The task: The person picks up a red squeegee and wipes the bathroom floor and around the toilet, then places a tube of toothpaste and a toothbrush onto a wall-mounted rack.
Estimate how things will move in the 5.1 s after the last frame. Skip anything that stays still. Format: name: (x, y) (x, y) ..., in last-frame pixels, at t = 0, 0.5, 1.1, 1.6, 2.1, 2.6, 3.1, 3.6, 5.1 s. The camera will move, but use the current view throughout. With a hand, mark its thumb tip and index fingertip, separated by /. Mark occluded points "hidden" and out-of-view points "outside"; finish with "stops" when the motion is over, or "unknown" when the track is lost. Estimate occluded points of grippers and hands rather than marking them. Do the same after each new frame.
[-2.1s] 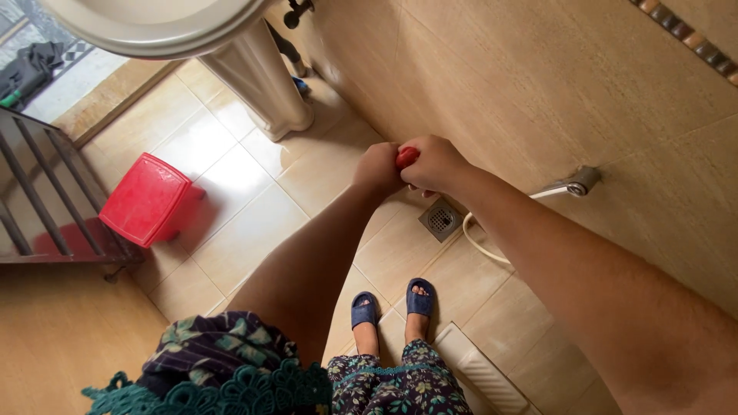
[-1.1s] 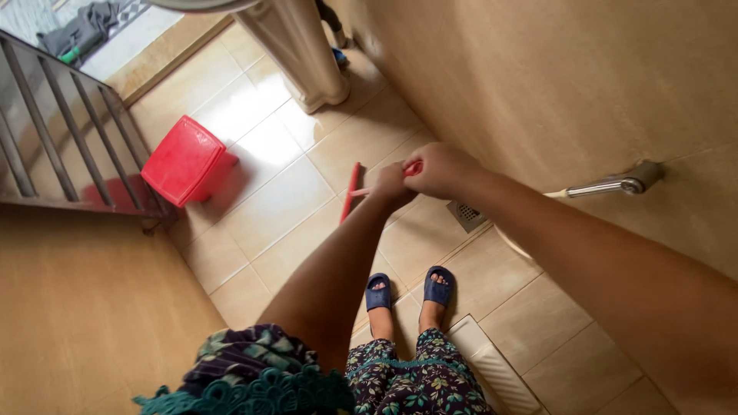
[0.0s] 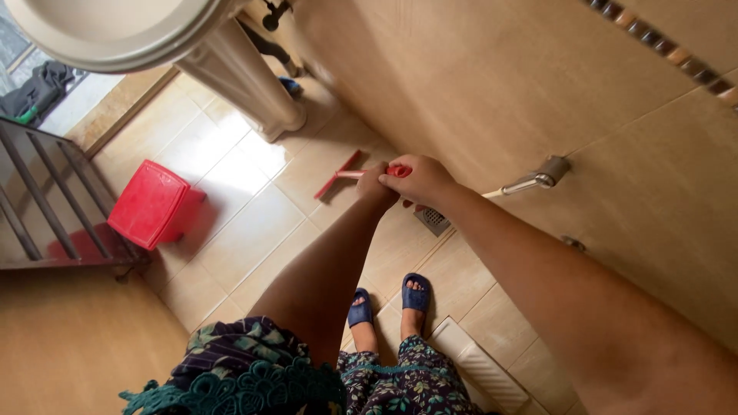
red squeegee: (355, 174) (426, 187) (407, 269) (282, 371) outside (302, 336) (405, 205) (418, 183) (110, 237)
left hand: (399, 181)/(390, 174) (444, 206)/(438, 202) (420, 249)/(420, 246) (296, 380)/(292, 375) outside (323, 336)/(323, 329) (434, 211)/(428, 201) (441, 187)/(432, 179) (68, 163)/(110, 174)
right hand: (380, 182)/(388, 172) (411, 193)/(426, 200) (401, 254)/(406, 242) (279, 403)/(281, 381) outside (297, 363)/(300, 349) (419, 210)/(414, 209) (432, 185)/(427, 187) (26, 210)/(46, 187)

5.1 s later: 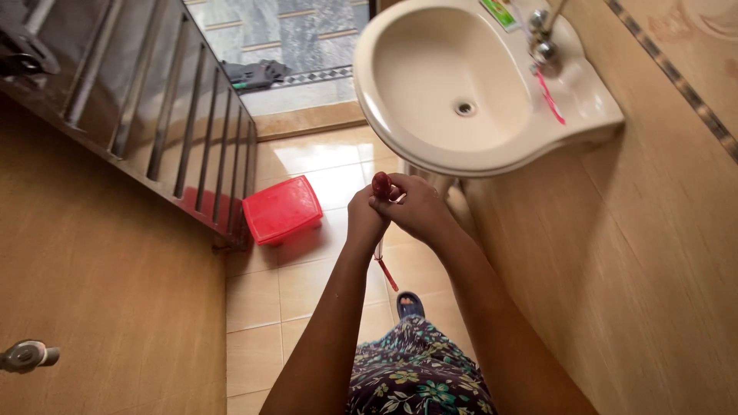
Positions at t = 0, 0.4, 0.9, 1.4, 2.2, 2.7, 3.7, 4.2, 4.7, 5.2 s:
red squeegee: (379, 244) (353, 209) (343, 177) (348, 114) (350, 75) (368, 45) (393, 52) (412, 33) stops
left hand: (392, 180)/(393, 195) (359, 136)/(362, 153) (329, 98)/(339, 113) (323, 78)/(327, 75) (343, 25)/(346, 23) outside outside outside (419, 11)/(433, 10) (415, 15)/(431, 5)
right hand: (372, 204)/(381, 192) (342, 151)/(346, 145) (311, 100)/(319, 102) (294, 64)/(304, 65) (328, 3)/outside outside outside outside (410, 12)/(427, 5) (402, 10)/outside

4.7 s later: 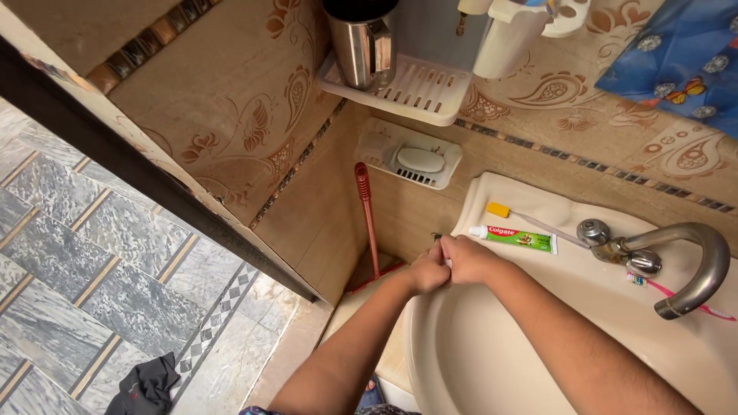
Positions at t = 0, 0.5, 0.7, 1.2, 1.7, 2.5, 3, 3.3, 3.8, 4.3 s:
green Colgate toothpaste tube: (514, 237) (514, 237) (514, 237) (514, 237) (514, 237) (498, 245) (559, 272) (666, 277) outside outside
left hand: (450, 272)/(443, 240) (451, 282)/(434, 234) (449, 287)/(431, 239) (454, 293)/(429, 246) (445, 298)/(433, 259) (479, 289)/(452, 262) (586, 278)/(580, 275) (675, 275)/(657, 272) outside outside
right hand: (444, 284)/(446, 253) (435, 294)/(439, 245) (436, 296)/(439, 247) (437, 294)/(434, 253) (454, 295)/(446, 275) (510, 267)/(517, 250) (571, 286)/(567, 288) (638, 307)/(656, 270) outside (677, 150)/outside

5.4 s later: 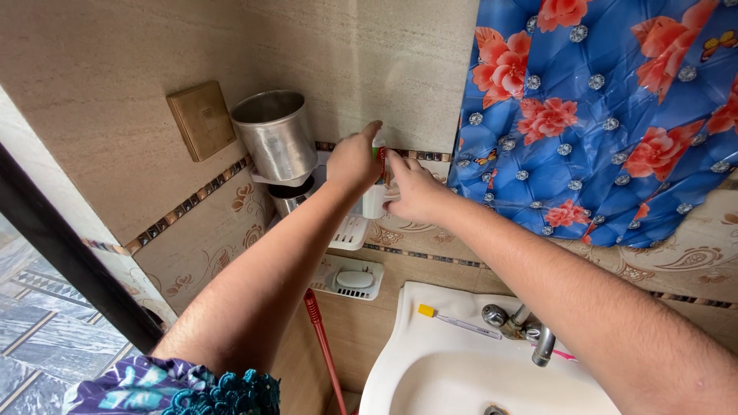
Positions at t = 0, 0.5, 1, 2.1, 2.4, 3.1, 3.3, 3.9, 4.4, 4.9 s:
green Colgate toothpaste tube: (379, 159) (346, 132) stops
clear toothbrush with yellow cap: (459, 323) (459, 323) (459, 323) (394, 271) (391, 263) (435, 233) (443, 210) (353, 162) (354, 159) (365, 159)
left hand: (380, 158)/(379, 118) (411, 198)/(417, 184) (387, 261)/(391, 255) (390, 287)/(383, 273) (387, 268)/(382, 260) (427, 215)/(425, 207) (430, 187)/(424, 176) (346, 127)/(338, 117) (351, 137)/(347, 134) (355, 138)/(348, 113)
right hand: (389, 210)/(391, 148) (434, 219)/(429, 210) (422, 278)/(417, 269) (414, 291)/(411, 283) (410, 285)/(406, 277) (424, 244)/(426, 221) (428, 218)/(428, 191) (373, 200)/(369, 160) (374, 206)/(377, 165) (375, 203)/(382, 162)

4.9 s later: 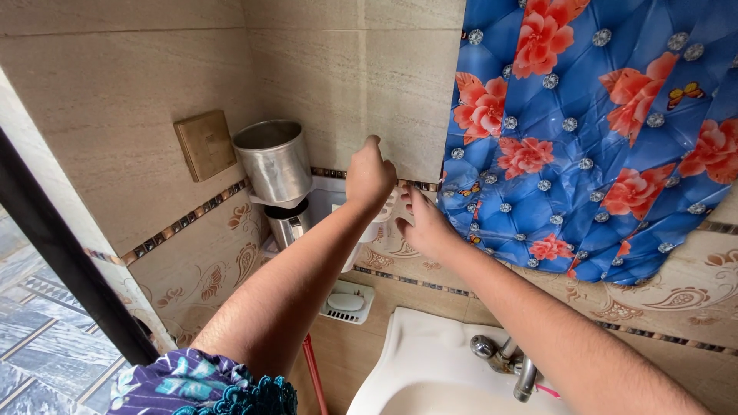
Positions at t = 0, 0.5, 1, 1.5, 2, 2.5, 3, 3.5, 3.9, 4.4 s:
pink toothbrush: (547, 391) (547, 391) (547, 391) (547, 391) (547, 391) (528, 338) (515, 312) (532, 256) (485, 204) (407, 199)
left hand: (382, 161)/(377, 139) (467, 210)/(468, 202) (508, 289)/(494, 275) (504, 265)/(490, 256) (499, 297)/(501, 280) (520, 299)/(508, 292) (528, 296)/(511, 271) (532, 251)/(518, 230) (482, 204)/(482, 187) (408, 190)/(407, 181)
right hand: (398, 222)/(406, 184) (466, 264)/(460, 247) (483, 285)/(472, 284) (468, 275)/(460, 279) (487, 336)/(485, 313) (506, 328)/(508, 327) (524, 316)/(520, 313) (538, 262)/(534, 252) (481, 218)/(476, 197) (417, 218)/(409, 192)

